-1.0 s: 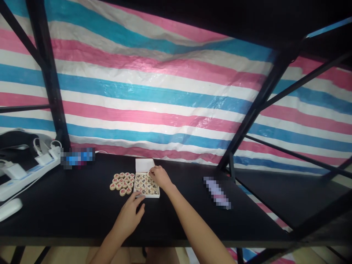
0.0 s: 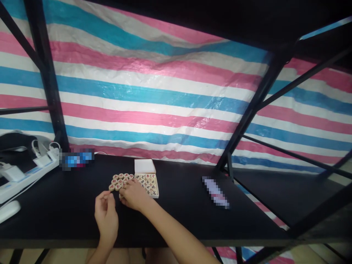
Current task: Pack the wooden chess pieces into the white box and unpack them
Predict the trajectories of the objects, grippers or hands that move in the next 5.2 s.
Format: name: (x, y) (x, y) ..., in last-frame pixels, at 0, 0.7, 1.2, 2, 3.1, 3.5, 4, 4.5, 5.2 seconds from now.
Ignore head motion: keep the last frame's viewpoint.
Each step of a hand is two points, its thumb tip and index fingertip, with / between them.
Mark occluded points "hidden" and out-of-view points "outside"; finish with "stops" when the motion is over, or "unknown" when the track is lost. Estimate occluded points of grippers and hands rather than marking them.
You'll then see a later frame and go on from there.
round wooden chess piece: (122, 195) (150, 208) (147, 209) (148, 209) hidden hidden (145, 177) stops
round wooden chess piece: (128, 192) (128, 192) (128, 192) (128, 192) (128, 192) (128, 192) (128, 192) (127, 191) (145, 212)
left hand: (112, 195)/(108, 193) (145, 205)/(146, 209) (146, 206)/(147, 212) (145, 211)/(147, 210) (141, 174)/(140, 176) (142, 174)/(139, 175) (132, 175)/(131, 178) (127, 198)/(130, 194) (147, 216)/(149, 214)
right hand: (120, 200)/(122, 194) (148, 211)/(147, 208) (148, 213)/(145, 207) (151, 213)/(147, 210) (151, 208)/(148, 207) (151, 208)/(148, 207) (154, 206)/(150, 202) (154, 205)/(150, 198) (147, 211)/(144, 210)

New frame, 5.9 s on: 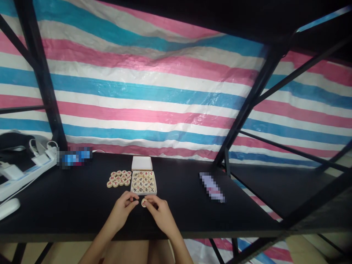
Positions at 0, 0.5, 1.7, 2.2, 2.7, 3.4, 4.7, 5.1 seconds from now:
round wooden chess piece: (144, 203) (144, 204) (143, 204) (135, 173) stops
round wooden chess piece: (109, 184) (109, 184) (109, 184) (109, 184) (109, 184) (110, 184) (144, 206) (143, 205)
left hand: (138, 202)/(139, 202) (144, 208)/(146, 205) (142, 207)/(144, 205) (136, 173)/(138, 173) (135, 173)/(137, 174) (109, 189)/(110, 184) (143, 206)/(146, 200) (144, 207)/(147, 206)

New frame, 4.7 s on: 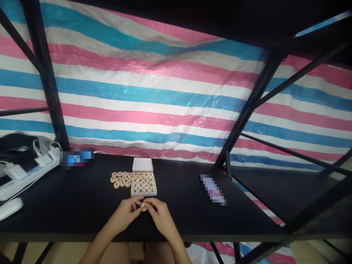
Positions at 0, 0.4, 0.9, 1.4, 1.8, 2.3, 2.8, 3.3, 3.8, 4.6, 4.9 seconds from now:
round wooden chess piece: (144, 206) (143, 205) (144, 206) (144, 207) (144, 205) (144, 204) (143, 204) (150, 182) (151, 179) stops
round wooden chess piece: (116, 185) (116, 185) (116, 185) (116, 185) (116, 185) (116, 185) (116, 185) (116, 185) (116, 185) (114, 188) (131, 206)
left hand: (143, 207)/(146, 200) (144, 208)/(146, 207) (144, 211)/(146, 207) (144, 209)/(146, 206) (145, 208)/(147, 205) (144, 209)/(146, 205) (143, 206)/(145, 203) (137, 201)/(141, 198) (137, 202)/(141, 198) (114, 191)/(115, 189) (131, 209)/(136, 201)
right hand: (146, 203)/(142, 202) (147, 203)/(142, 203) (145, 206)/(141, 205) (146, 205)/(141, 203) (145, 204)/(141, 203) (146, 207)/(141, 203) (147, 208)/(142, 201) (152, 188)/(149, 181) (153, 181)/(150, 180) (152, 205)/(147, 201) (145, 205)/(141, 202)

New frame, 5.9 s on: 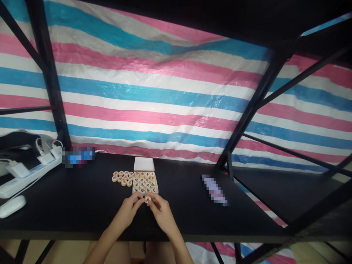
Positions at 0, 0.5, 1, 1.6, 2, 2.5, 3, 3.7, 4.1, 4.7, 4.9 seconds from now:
round wooden chess piece: (147, 199) (145, 198) (147, 202) (146, 200) (145, 199) (148, 183) (147, 179) stops
round wooden chess piece: (124, 183) (124, 183) (124, 183) (124, 183) (124, 183) (124, 183) (124, 183) (122, 187) (142, 201) (146, 195) (147, 195)
left hand: (143, 199)/(144, 203) (145, 201)/(146, 201) (146, 205)/(147, 203) (144, 203)/(145, 198) (145, 201)/(144, 199) (140, 198)/(143, 196) (139, 200)/(144, 197) (121, 193)/(124, 188) (141, 203)/(143, 197) (144, 200)/(148, 195) (145, 201)/(148, 196)
right hand: (148, 201)/(145, 196) (147, 202)/(144, 195) (149, 203)/(146, 201) (147, 200)/(146, 198) (147, 205)/(146, 204) (149, 186)/(148, 184) (149, 180)/(148, 180) (158, 196)/(153, 193) (147, 199)/(142, 196) stops

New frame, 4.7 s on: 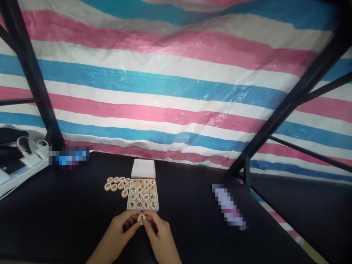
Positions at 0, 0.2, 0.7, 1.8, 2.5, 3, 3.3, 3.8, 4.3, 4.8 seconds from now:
round wooden chess piece: (141, 219) (142, 217) (141, 220) (141, 221) (145, 223) (142, 219) (143, 221) (143, 226) (139, 221) (140, 191)
left hand: (140, 223)/(144, 214) (140, 223)/(145, 215) (141, 226)/(146, 220) (139, 225)/(147, 213) (139, 222)/(147, 215) (140, 222)/(146, 218) (139, 222)/(146, 217) (138, 227)/(144, 223) (137, 219)/(140, 216) (129, 215)/(134, 210)
right hand: (144, 219)/(140, 216) (143, 219)/(139, 216) (143, 218)/(141, 221) (144, 227)/(139, 215) (143, 224)/(139, 216) (145, 221)/(142, 215) (144, 223)/(141, 215) (146, 225)/(143, 224) (142, 226)/(139, 216) (141, 193)/(142, 188)

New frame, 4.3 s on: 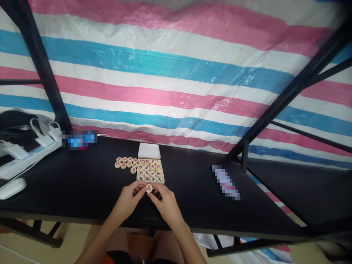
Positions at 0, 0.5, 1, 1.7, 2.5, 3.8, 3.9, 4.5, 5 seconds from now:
round wooden chess piece: (149, 188) (147, 167) stops
round wooden chess piece: (134, 170) (134, 170) (134, 170) (135, 188) (150, 194) (151, 193) (151, 192) (151, 192) (149, 196)
left hand: (146, 187)/(149, 186) (139, 185)/(143, 182) (136, 181)/(139, 178) (135, 191)/(137, 189) (145, 190)/(150, 191) (149, 192)/(152, 195) (149, 192)/(151, 194) (148, 193)/(151, 192) (145, 198)/(150, 198)
right hand: (151, 193)/(148, 186) (148, 169)/(148, 166) (159, 180)/(154, 176) (153, 192)/(149, 188) (153, 194)/(148, 191) (154, 192)/(150, 189) (154, 192)/(150, 189) (153, 194)/(149, 190) (153, 198)/(151, 199)

